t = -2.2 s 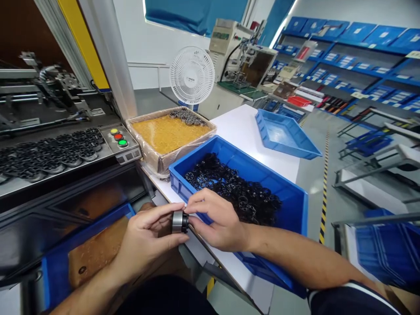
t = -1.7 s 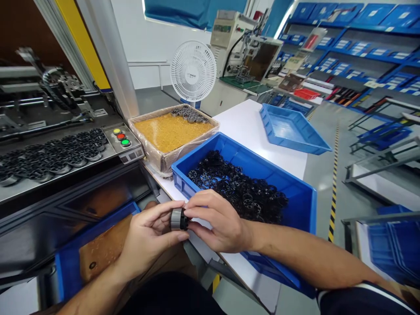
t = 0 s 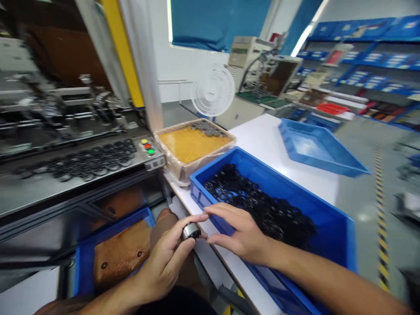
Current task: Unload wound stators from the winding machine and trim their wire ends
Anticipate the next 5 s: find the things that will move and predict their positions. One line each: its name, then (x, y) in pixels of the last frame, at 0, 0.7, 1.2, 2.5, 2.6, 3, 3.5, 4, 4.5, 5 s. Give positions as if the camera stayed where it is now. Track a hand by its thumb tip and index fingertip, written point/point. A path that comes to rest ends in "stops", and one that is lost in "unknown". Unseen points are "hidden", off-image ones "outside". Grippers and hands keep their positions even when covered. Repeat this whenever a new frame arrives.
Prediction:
gray metal stator core: (190, 231) outside hidden hidden hidden hidden hidden hidden hidden hidden
gray metal stator core: hidden hidden hidden (191, 188) (189, 200) (203, 230) (197, 227) (193, 229) (192, 214) (178, 220)
black plastic end cap: hidden hidden hidden hidden (219, 199) (212, 233) (207, 231) (201, 235) (194, 221) (173, 220)
left hand: (185, 238)/(195, 214) (0, 175)/(4, 182) unknown
right hand: (208, 241)/(205, 213) (225, 198)/(224, 191) (231, 216)/(223, 210) (232, 188)/(226, 185) (228, 195)/(221, 189) (217, 229)/(212, 226) (211, 242)/(207, 223) (205, 248)/(205, 224) (233, 188)/(234, 185) (234, 190)/(234, 188)

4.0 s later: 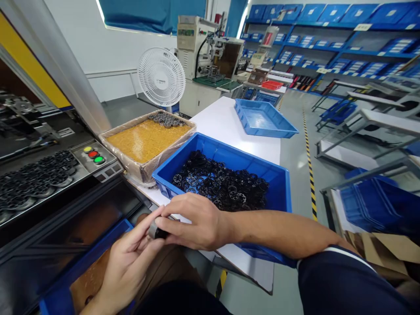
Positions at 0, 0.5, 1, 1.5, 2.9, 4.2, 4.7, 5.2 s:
gray metal stator core: (155, 229) (156, 214) (134, 226) (153, 230) (151, 233) (4, 234) hidden hidden
black plastic end cap: (161, 233) (158, 220) (127, 230) (147, 232) hidden hidden hidden hidden
left hand: (162, 238)/(161, 209) (154, 220)/(155, 204) (144, 235)/(141, 208) (167, 246)/(159, 211) (166, 247)/(161, 211) (5, 238)/(17, 218) outside (84, 144)/(87, 134)
right hand: (164, 245)/(159, 222) (199, 173)/(200, 170) (201, 175)/(201, 173) (166, 222)/(159, 221) (167, 240)/(153, 229) unknown

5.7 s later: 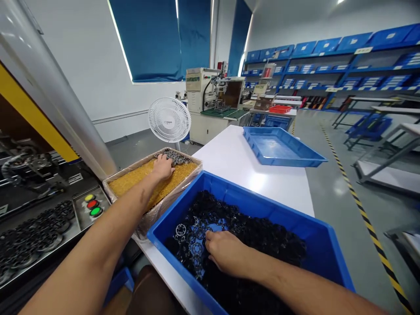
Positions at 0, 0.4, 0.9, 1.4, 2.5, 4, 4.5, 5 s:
gray metal stator core: hidden (166, 178) outside outside outside outside outside outside
left hand: (177, 168)/(175, 161) (171, 181)/(169, 178) outside outside outside outside unknown
right hand: (214, 259)/(212, 256) (216, 256)/(213, 260) outside outside outside unknown

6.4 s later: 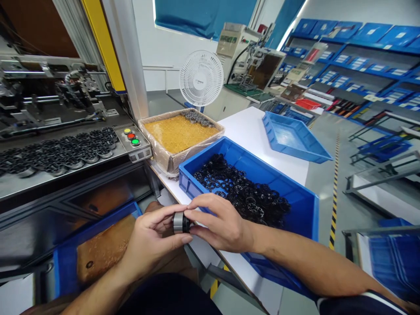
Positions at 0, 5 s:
left hand: (192, 238)/(189, 207) (138, 217)/(142, 200)
right hand: (192, 229)/(186, 214) (216, 175)/(219, 179)

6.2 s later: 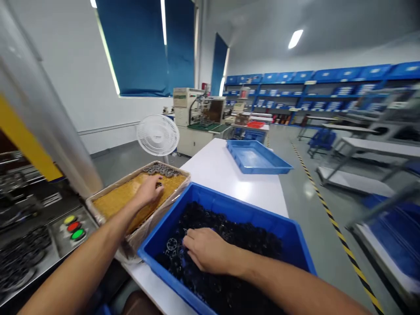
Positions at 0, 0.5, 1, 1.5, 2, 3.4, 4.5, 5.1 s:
gray metal stator core: (159, 185) outside outside outside outside outside outside outside
left hand: (167, 184)/(165, 179) outside/(152, 304) outside outside outside outside outside outside
right hand: (190, 253)/(189, 250) outside outside outside outside (188, 244)/(188, 240) outside outside

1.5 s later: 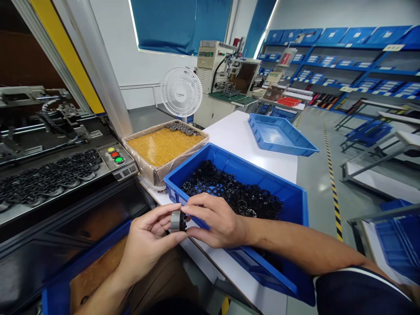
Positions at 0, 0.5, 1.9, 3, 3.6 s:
gray metal stator core: (176, 220) (176, 221) (151, 222) (173, 225) (174, 227)
black plastic end cap: (183, 220) (184, 221) (145, 224) (167, 228) hidden
left hand: (186, 234)/(181, 206) (187, 236)/(183, 206) (158, 231)/(157, 206) (185, 239)/(180, 209) (186, 241)/(183, 210)
right hand: (188, 231)/(183, 211) (187, 235)/(184, 209) (202, 187)/(202, 186) (184, 230)/(179, 215) (186, 237)/(180, 220)

